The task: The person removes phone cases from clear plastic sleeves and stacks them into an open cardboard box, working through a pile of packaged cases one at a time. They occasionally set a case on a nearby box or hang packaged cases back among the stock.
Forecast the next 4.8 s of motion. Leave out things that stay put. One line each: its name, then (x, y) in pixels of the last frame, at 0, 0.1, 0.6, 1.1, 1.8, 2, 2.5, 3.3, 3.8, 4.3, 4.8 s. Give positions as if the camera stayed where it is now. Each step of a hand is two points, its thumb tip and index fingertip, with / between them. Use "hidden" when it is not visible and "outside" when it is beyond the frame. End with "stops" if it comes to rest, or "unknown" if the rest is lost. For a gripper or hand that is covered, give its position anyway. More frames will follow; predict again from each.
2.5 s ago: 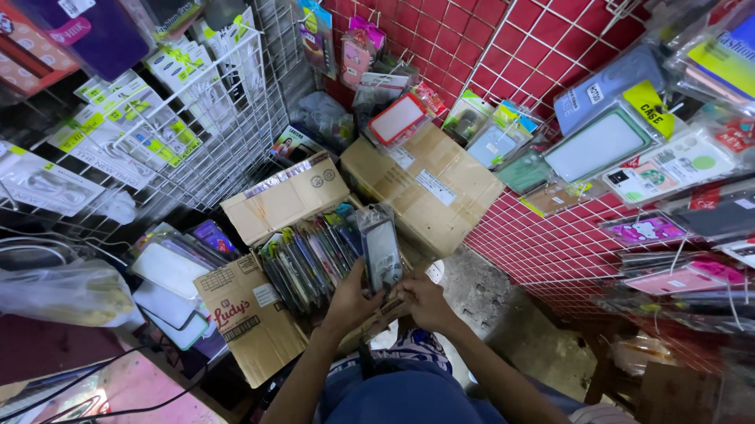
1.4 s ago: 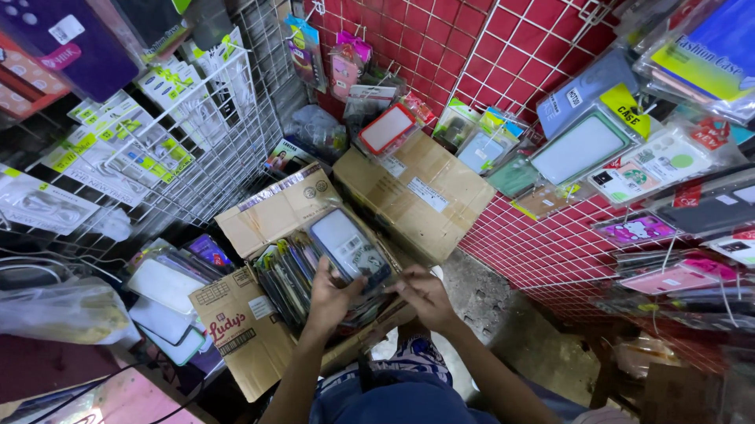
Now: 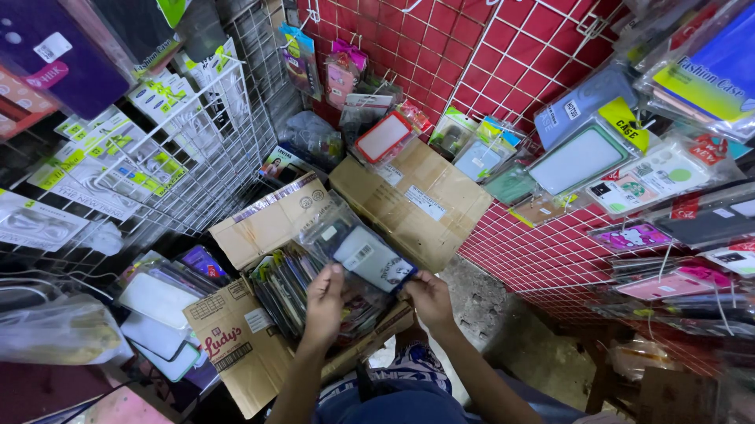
navy patterned phone case: (373, 259) (377, 260) (395, 259) (411, 276) (412, 249) (392, 257) (410, 247) (413, 180) (406, 165) (410, 163) (403, 167)
clear plastic sleeve with white label: (344, 241) (333, 236) (325, 240) (356, 266) (374, 269) (382, 262) (407, 241) (415, 176) (408, 162) (412, 160) (405, 165)
left hand: (335, 268)/(351, 270) (328, 263)/(343, 259) (318, 260)/(333, 246) (344, 285)/(359, 282) (370, 283)/(374, 266) (381, 275)/(384, 280) (399, 252)/(401, 246) (378, 209)/(377, 207) (378, 192)/(376, 189) (378, 202)/(375, 197) (322, 279)/(326, 275)
right hand: (407, 286)/(403, 279) (410, 283)/(405, 278) (416, 270)/(416, 254) (450, 292)/(442, 291) (430, 276)/(425, 261) (408, 281)/(406, 271) (437, 257)/(433, 241) (425, 188)/(430, 191) (420, 179)/(425, 172) (418, 189)/(425, 173) (374, 287)/(373, 284)

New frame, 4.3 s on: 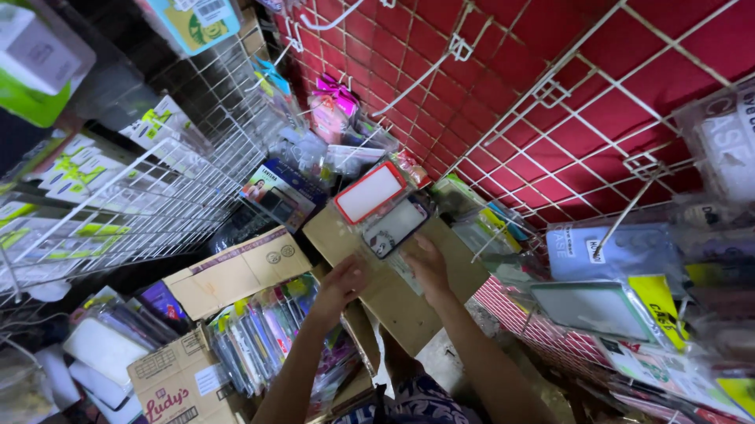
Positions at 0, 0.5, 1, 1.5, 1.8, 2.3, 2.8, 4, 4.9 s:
pink floral phone case: hidden hidden hidden hidden hidden (284, 415) (293, 401) (304, 364) (308, 351)
clear plastic sleeve with yellow tag: hidden hidden hidden hidden hidden (282, 405) (288, 388) (294, 353) (296, 341)
left hand: (354, 273)/(354, 259) (290, 338)/(295, 332) (305, 382)/(299, 368) (306, 405)/(300, 392) (296, 400)/(287, 384) (285, 408)/(288, 401) (288, 404)/(291, 395) (295, 385)/(297, 373) (299, 373)/(301, 363)
right hand: (403, 255)/(414, 234) (340, 368)/(340, 362) (318, 414)/(311, 391) (326, 413)/(318, 391) (315, 422)/(307, 400) (299, 419)/(293, 400) outside/(315, 418) (344, 399)/(338, 390) (347, 382)/(342, 371)

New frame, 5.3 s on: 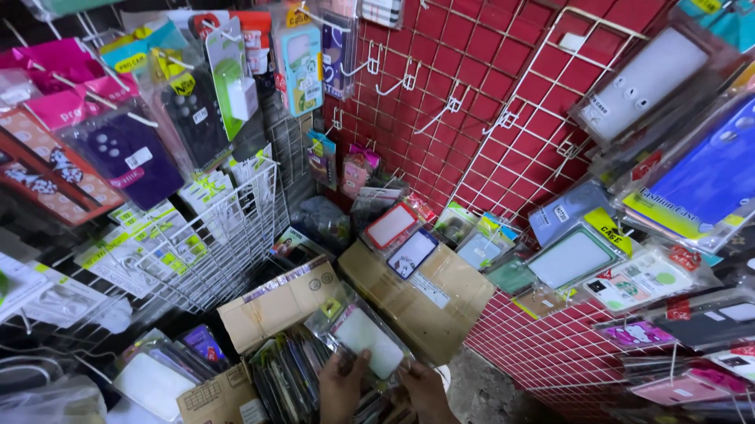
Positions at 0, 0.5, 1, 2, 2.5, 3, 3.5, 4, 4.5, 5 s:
pink floral phone case: (368, 342) (364, 343) (369, 339) (390, 370) (408, 372) (408, 368) (408, 373) (413, 377) (455, 354) (463, 336)
clear plastic sleeve with yellow tag: (357, 333) (352, 334) (359, 332) (341, 340) (357, 349) (361, 352) (353, 348) (356, 344) (346, 341) (397, 333)
left hand: (366, 354)/(364, 351) (334, 346)/(345, 344) (343, 348)/(353, 349) (325, 352)/(335, 338) (365, 365)/(363, 351) (365, 368)/(366, 358) (367, 368)/(368, 358) (369, 366)/(368, 354) (334, 348)/(338, 341) (388, 336)/(393, 333)
right hand: (398, 366)/(394, 363) (393, 368)/(391, 368) (400, 366)/(396, 364) (419, 388)/(418, 393) (440, 385)/(430, 387) (436, 384)/(435, 393) (416, 415)/(420, 388) (434, 411)/(428, 388) (473, 372)/(472, 358) (479, 362)/(475, 348)

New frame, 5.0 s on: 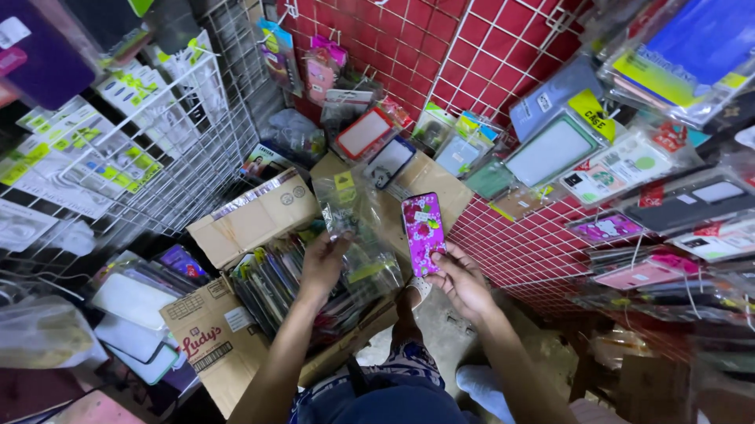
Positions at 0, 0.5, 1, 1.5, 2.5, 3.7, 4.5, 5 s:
pink floral phone case: (423, 233) (444, 232) (420, 220) (405, 210) (394, 154) (381, 159) stops
clear plastic sleeve with yellow tag: (356, 233) (376, 234) (405, 202) (409, 202) (398, 150) (383, 155) stops
left hand: (347, 236)/(353, 233) (366, 235)/(370, 229) (412, 223)/(403, 209) (397, 220)/(399, 202) (369, 186)/(364, 174) (314, 304)/(307, 297) (313, 322)/(313, 311) (315, 282)/(316, 280)
right hand: (439, 257)/(436, 244) (454, 256)/(450, 245) (427, 255)/(429, 240) (433, 221)/(435, 205) (404, 161)/(414, 157) (334, 284)/(330, 263) (339, 280)/(338, 268) (354, 283)/(350, 271)

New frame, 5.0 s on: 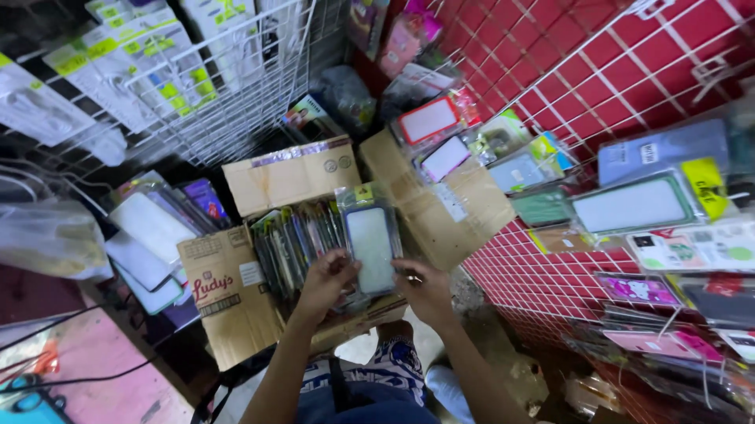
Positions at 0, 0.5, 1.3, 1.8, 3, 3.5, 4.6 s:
plain blue phone case: (372, 249) (393, 213) (401, 219) (395, 220) (452, 235) (507, 236) (527, 244)
clear plastic sleeve with yellow tag: (369, 240) (389, 203) (393, 207) (388, 209) (343, 193) (382, 210) (420, 212)
left hand: (356, 264)/(355, 262) (380, 236)/(377, 225) (384, 240)/(386, 240) (373, 240)/(373, 243) (332, 222)/(332, 223) (357, 228)/(357, 227) (396, 226)/(393, 229)
right hand: (396, 277)/(393, 264) (425, 276)/(422, 264) (422, 263)/(423, 256) (420, 266)/(420, 258) (447, 277)/(452, 262) (532, 268)/(488, 249) (552, 272)/(506, 253)

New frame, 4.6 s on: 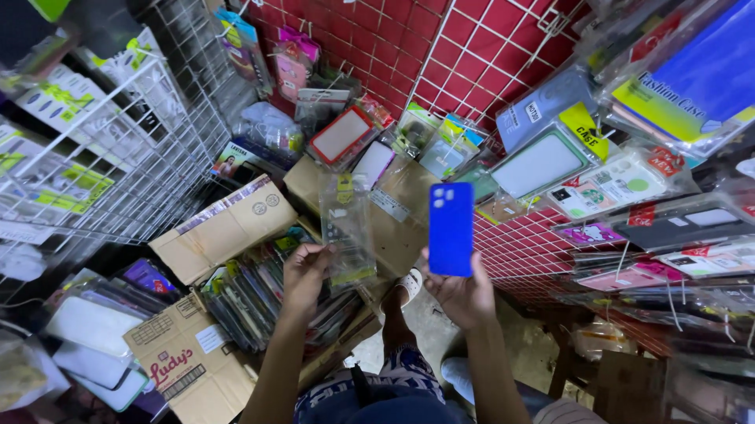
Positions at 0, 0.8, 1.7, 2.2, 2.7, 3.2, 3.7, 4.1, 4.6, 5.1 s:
plain blue phone case: (451, 230) (387, 196) (372, 164) (367, 166) stops
clear plastic sleeve with yellow tag: (348, 230) (378, 187) (374, 162) stops
pale green phone case in sleeve: hidden hidden hidden hidden hidden (320, 320) (331, 318) (337, 286) (360, 284) (357, 309)
left hand: (330, 250)/(328, 254) (391, 219)/(381, 210) (354, 194)/(334, 177) (363, 204)/(351, 179) (311, 291)/(306, 284) (316, 348)/(312, 340) (292, 340)/(292, 336) (264, 294)/(308, 303) (354, 315)/(353, 304) (358, 341)/(349, 329)
right hand: (480, 250)/(435, 244) (391, 231)/(405, 207) (382, 179)/(388, 162) (367, 193)/(379, 160) (353, 265)/(349, 255) (339, 331)/(335, 326) (347, 298)/(349, 296) (379, 253)/(374, 252) (400, 286)/(407, 261) (397, 346)/(393, 336)

